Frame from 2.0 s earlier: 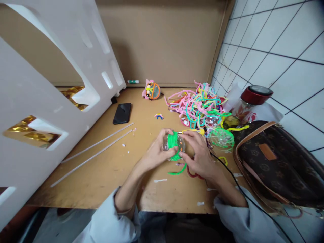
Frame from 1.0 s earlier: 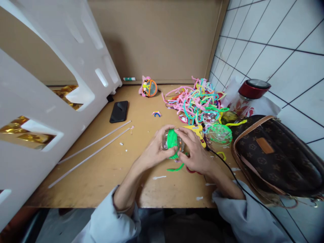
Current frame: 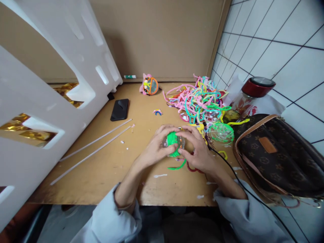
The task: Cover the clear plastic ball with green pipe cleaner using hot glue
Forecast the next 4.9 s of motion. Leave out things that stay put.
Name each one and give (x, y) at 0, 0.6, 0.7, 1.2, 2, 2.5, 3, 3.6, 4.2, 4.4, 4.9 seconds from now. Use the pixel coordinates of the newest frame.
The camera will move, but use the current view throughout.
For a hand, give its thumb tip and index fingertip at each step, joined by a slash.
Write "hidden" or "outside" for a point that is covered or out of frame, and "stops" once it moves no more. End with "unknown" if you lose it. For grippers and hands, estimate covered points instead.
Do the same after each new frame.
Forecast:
right hand: (181, 149)/(176, 135) (184, 144)/(179, 136) (186, 142)/(180, 141) (182, 146)/(178, 152) (179, 150)/(177, 151) (180, 148)/(178, 151) (179, 149)/(178, 152) (181, 148)/(179, 151) (181, 152)/(177, 154) (189, 144)/(185, 145) (193, 133)/(192, 131)

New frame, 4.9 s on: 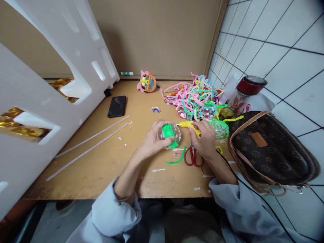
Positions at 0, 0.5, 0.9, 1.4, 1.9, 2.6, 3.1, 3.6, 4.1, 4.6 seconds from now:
yellow hot glue gun: (191, 126) (195, 126) (195, 126) (195, 126) (195, 126) (192, 125) (191, 125) (191, 126) (201, 118) (195, 120)
left hand: (173, 138)/(172, 125) (172, 136)/(172, 124) (172, 138)/(172, 126) (174, 136)/(173, 123) (179, 149)/(176, 126) (175, 142)/(173, 125) (171, 137)/(167, 121) stops
right hand: (191, 129)/(189, 127) (172, 150)/(175, 122) (171, 153)/(170, 131) (171, 151)/(170, 131) (172, 148)/(172, 128) (195, 125)/(194, 119) (190, 132)/(197, 126) (196, 133)/(195, 128) (193, 124)/(201, 128) (193, 127)/(198, 129)

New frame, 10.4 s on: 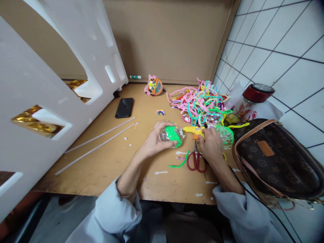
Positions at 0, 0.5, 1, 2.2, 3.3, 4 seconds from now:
right hand: (200, 135)/(199, 133) (189, 137)/(182, 139) (186, 138)/(179, 137) (184, 140)/(176, 139) (187, 139)/(179, 138) (176, 170)/(176, 167)

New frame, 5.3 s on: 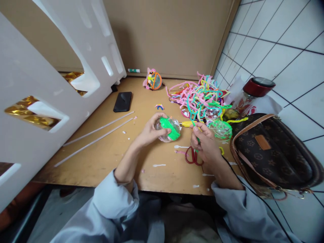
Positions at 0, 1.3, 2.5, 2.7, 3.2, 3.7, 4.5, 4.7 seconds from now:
short green pipe cleaner: (196, 136) (192, 133) (187, 144) stops
long green pipe cleaner: (216, 105) (216, 105) (217, 107) (219, 109) (227, 103) (228, 100) (176, 157) (173, 164)
right hand: (193, 126)/(192, 128) (192, 135)/(189, 136) (223, 108)/(220, 103) (213, 112)/(210, 108) (237, 103)/(230, 104) (226, 106)/(221, 124) (166, 164)/(178, 172) (165, 179)/(173, 179)

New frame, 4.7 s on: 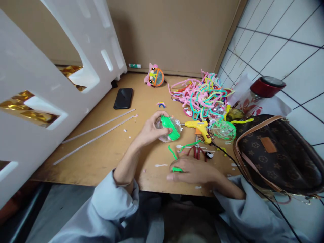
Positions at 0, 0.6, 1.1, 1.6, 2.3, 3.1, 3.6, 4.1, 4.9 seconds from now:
long green pipe cleaner: (176, 165) (169, 167) (166, 162) (169, 168) (192, 142) (232, 127) (189, 139) (193, 150) (188, 143)
left hand: (170, 130)/(168, 119) (170, 131)/(168, 119) (170, 130)/(168, 118) (171, 132)/(168, 119) (171, 132)/(168, 120) (171, 132)/(168, 119) (170, 132)/(168, 120) (171, 134)/(169, 121) (173, 140)/(174, 126)
right hand: (167, 180)/(175, 180) (172, 161)/(157, 158) (169, 149)/(165, 151) (166, 154)/(162, 155) (194, 144)/(190, 141) (235, 133)/(239, 126) (191, 129)/(186, 132) (187, 132)/(185, 136) (186, 135)/(181, 133)

